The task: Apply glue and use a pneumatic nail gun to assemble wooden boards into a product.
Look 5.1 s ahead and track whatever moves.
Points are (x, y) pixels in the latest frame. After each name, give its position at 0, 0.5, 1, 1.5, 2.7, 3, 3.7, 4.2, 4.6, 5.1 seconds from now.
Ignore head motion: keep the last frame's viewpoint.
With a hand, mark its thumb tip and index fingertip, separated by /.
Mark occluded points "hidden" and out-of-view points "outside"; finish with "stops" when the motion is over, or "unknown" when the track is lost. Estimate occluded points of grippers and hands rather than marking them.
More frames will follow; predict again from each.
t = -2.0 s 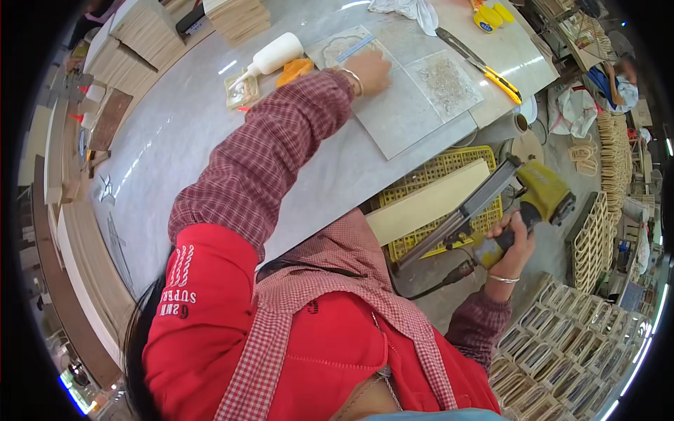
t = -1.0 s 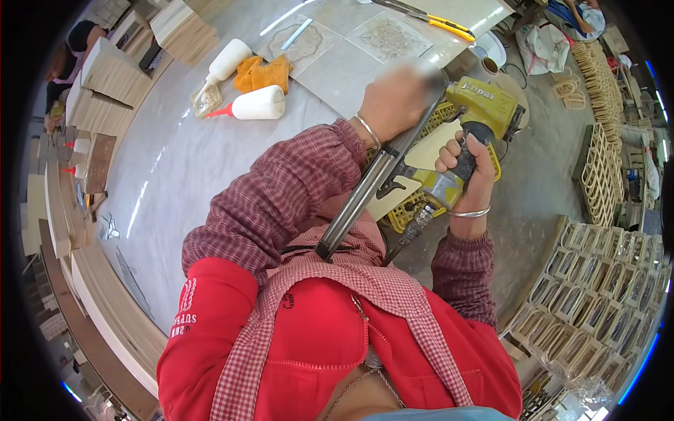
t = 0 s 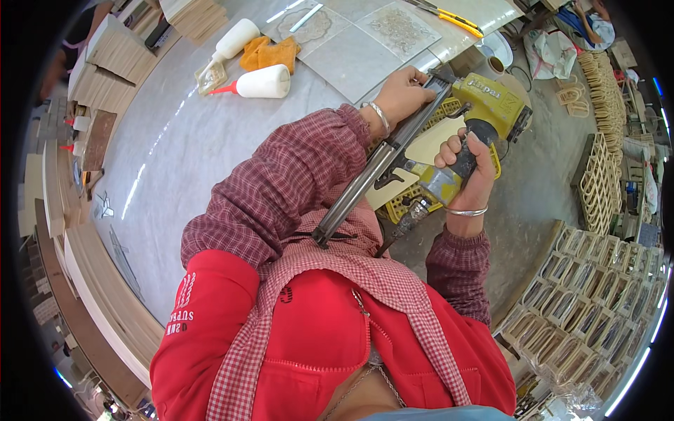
yellow-green pneumatic nail gun: (459, 132) (461, 131) hidden hidden (429, 115) (409, 90) (430, 47) (409, 47) stops
thick stack of wooden boards: (190, 11) (190, 11) (190, 11) (190, 11) (190, 11) (190, 11) (190, 11) (190, 11) (180, 10) (153, 28)
left hand: (430, 93)/(427, 87) (433, 96)/(436, 88) (433, 95)/(442, 89) (432, 86)/(427, 78) (362, 120)/(367, 103) (337, 132)/(335, 114) (198, 184)/(205, 177) (172, 29)/(191, 39) (180, 5)/(200, 14) (151, 31)/(166, 33)

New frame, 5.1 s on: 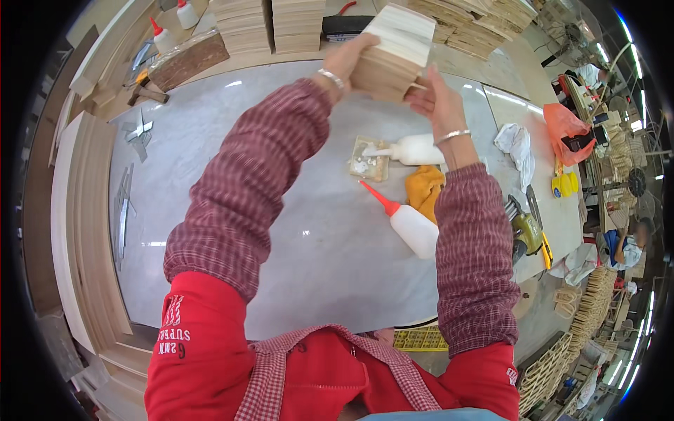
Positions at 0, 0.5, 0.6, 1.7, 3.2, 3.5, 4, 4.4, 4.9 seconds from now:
thick stack of wooden boards: (393, 53) (278, 290) (272, 301) (283, 303) (269, 292) (273, 287) (275, 278) (271, 275) (278, 267)
thin stack of wooden boards: (402, 90) (402, 90) (402, 90) (390, 69) (291, 76) (291, 76) hidden hidden hidden
left hand: (375, 43)/(367, 54) (236, 297)/(246, 240) (238, 315)/(253, 272) (252, 337)/(248, 278) (247, 315)/(214, 249) (258, 309)/(221, 244) (259, 301)/(230, 239) (258, 298)/(222, 237) (253, 304)/(226, 240)
right hand: (429, 72)/(411, 84) (354, 279)/(375, 204) (337, 309)/(349, 239) (402, 80)/(411, 93) (356, 272)/(349, 244) (366, 258)/(347, 237) (367, 257)/(347, 231) (371, 259)/(342, 231) (449, 160)/(454, 144)

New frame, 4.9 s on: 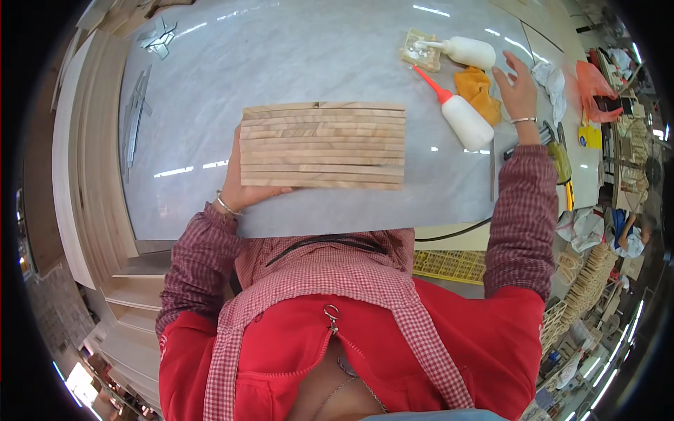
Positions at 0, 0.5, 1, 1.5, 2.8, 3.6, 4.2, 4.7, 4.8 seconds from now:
glue bottle with white nozzle: (469, 52) (469, 55) (516, 75) (405, 130) (382, 135) (340, 151) (314, 158) (340, 168) (346, 170)
left hand: (287, 191)/(261, 122) (291, 192)/(257, 120) (298, 184)/(260, 109) (306, 177)/(266, 102) (315, 175)/(272, 100) stops
right hand: (497, 69)/(500, 56) (479, 71)/(480, 45) (539, 76)/(537, 61) (488, 106)/(441, 82) (465, 104)/(448, 77) (422, 103)/(416, 86) (391, 115)/(398, 83) (413, 128)/(420, 92) (419, 131)/(426, 94)

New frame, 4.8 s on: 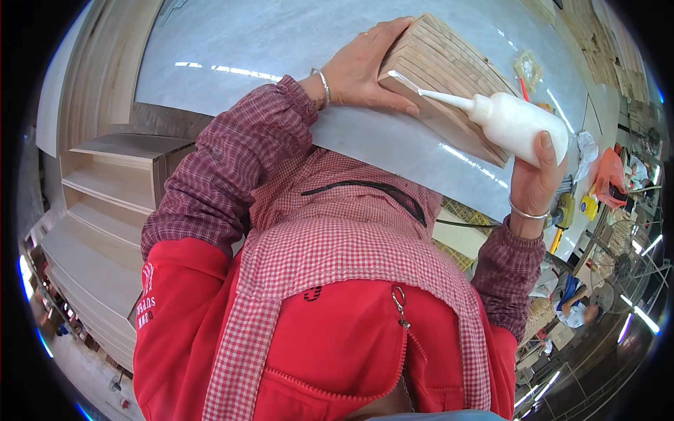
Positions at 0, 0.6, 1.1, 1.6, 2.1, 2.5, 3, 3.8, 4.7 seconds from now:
glue bottle with white nozzle: (518, 126) (501, 107) (523, 143) (540, 183) (549, 190) (508, 102) (523, 133) (549, 192) (533, 130)
left hand: (412, 113)/(414, 24) (416, 109)/(418, 21) (410, 106)/(410, 20) (396, 102)/(402, 28) (403, 102)/(408, 24) (420, 111)/(419, 21) (415, 106)/(414, 20) (396, 103)/(400, 25) (413, 113)/(427, 21)
right hand: (542, 132)/(544, 110) (531, 113)/(527, 94) (547, 142)/(545, 125) (558, 188)/(559, 173) (567, 196)/(564, 180) (541, 106)/(532, 89) (548, 133)/(544, 118) (568, 197)/(563, 186) (559, 133)/(555, 116)

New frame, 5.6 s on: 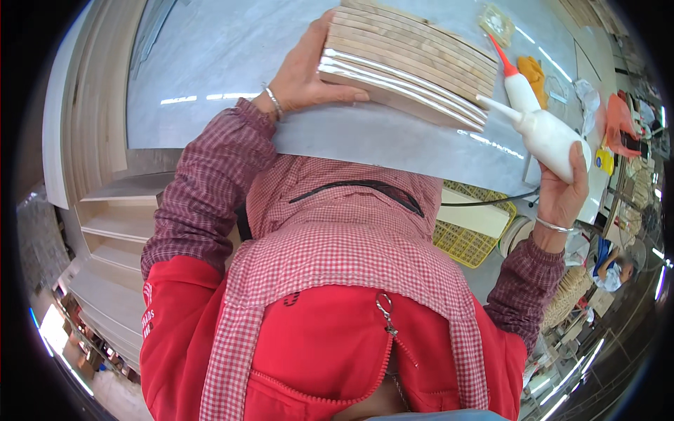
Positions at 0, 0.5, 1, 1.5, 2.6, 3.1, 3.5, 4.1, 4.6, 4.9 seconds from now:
thick stack of wooden boards: (409, 61) (429, 74) (417, 65) (400, 65) (416, 71) (402, 67) (414, 72) (418, 73) (407, 73) (405, 71)
glue bottle with white nozzle: (552, 142) (501, 64) (529, 105) (549, 143) (524, 96) (550, 142) (525, 86) (514, 76) (548, 134) (555, 141)
left hand: (362, 98)/(344, 13) (384, 112)/(367, 8) (370, 107)/(355, 12) (353, 103)/(338, 21) (370, 111)/(356, 14) (354, 107)/(340, 23) (368, 112)/(350, 15) (373, 115)/(355, 16) (359, 114)/(344, 25) (358, 112)/(343, 25)
right hand: (573, 142)/(564, 129) (541, 61)/(524, 44) (555, 103)/(549, 88) (568, 143)/(563, 134) (551, 93)/(544, 77) (570, 141)/(566, 131) (562, 88)/(545, 72) (544, 70)/(536, 57) (569, 132)/(563, 122) (575, 141)/(567, 131)

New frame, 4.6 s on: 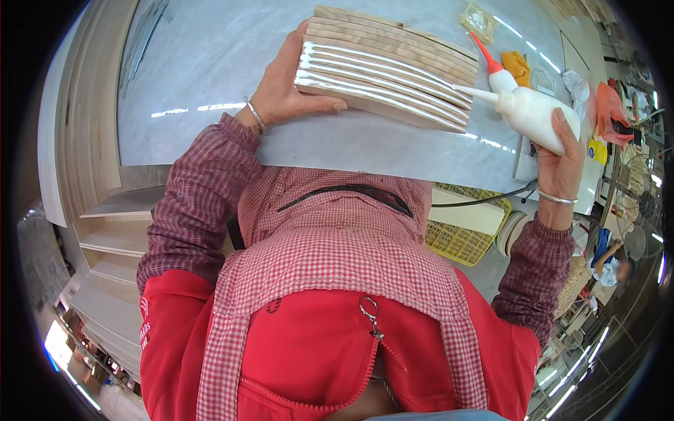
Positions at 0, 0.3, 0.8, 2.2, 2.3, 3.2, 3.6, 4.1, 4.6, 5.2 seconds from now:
thick stack of wooden boards: (388, 67) (385, 66) (404, 75) (395, 69) (398, 72) (391, 70) (382, 69) (404, 81) (394, 74) hidden
glue bottle with white nozzle: (537, 118) (545, 125) (481, 36) (508, 63) (491, 41) (525, 97) (541, 117) (476, 30) (508, 64) (545, 116)
left hand: (341, 112)/(322, 25) (341, 111)/(320, 25) (359, 120)/(336, 15) (352, 115)/(330, 19) (354, 118)/(332, 17) (344, 116)/(324, 25) (340, 114)/(320, 28) (359, 124)/(335, 22) (351, 120)/(330, 24) unknown
right hand: (558, 114)/(552, 105) (566, 123)/(557, 114) (519, 25)/(501, 13) (539, 56)/(522, 46) (522, 30)/(504, 21) (548, 89)/(536, 80) (560, 109)/(552, 102) (509, 15)/(491, 7) (532, 54)/(520, 46) (564, 112)/(555, 105)

